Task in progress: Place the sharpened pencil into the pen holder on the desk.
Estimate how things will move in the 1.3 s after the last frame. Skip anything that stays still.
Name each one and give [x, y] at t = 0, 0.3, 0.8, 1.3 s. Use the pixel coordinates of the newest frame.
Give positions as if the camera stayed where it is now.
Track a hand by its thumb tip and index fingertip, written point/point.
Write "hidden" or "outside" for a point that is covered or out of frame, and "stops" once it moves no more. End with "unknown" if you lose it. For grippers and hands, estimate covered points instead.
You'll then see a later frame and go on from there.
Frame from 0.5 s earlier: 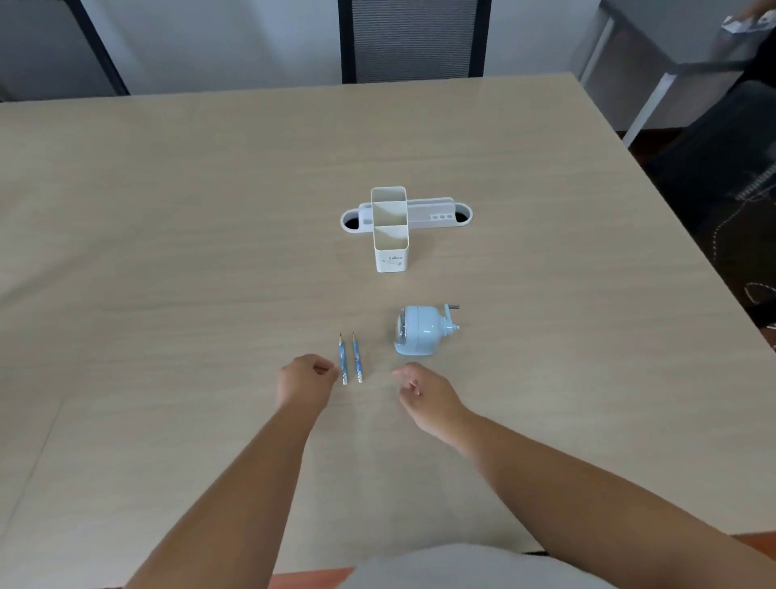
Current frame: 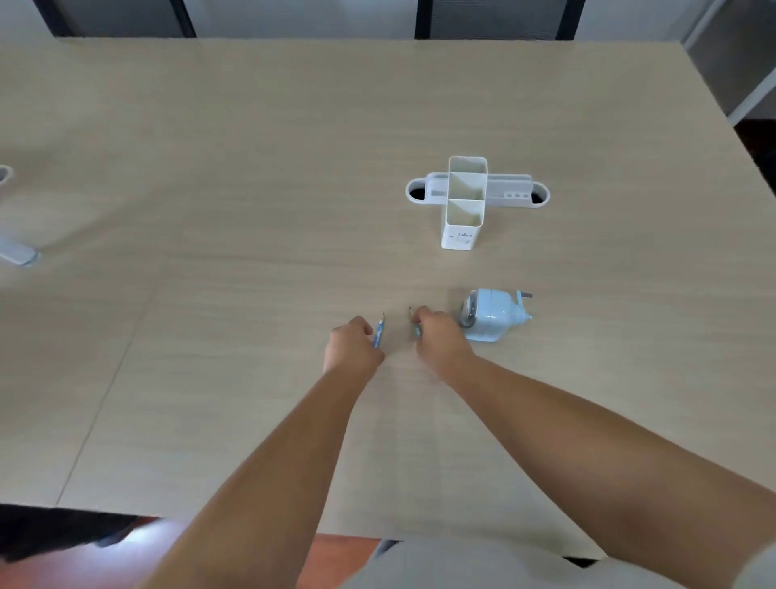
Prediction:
blue pencil: [378, 335] [374, 306] [443, 198] [449, 206]
blue pencil: [416, 328] [414, 304] [478, 199] [464, 210]
left hand: [374, 356]/[372, 337] [379, 320]/[378, 296] [445, 208]/[444, 208] [452, 208]/[452, 209]
right hand: [421, 338]/[417, 321] [408, 313]/[412, 297] [478, 207]/[473, 203] [465, 217]/[456, 220]

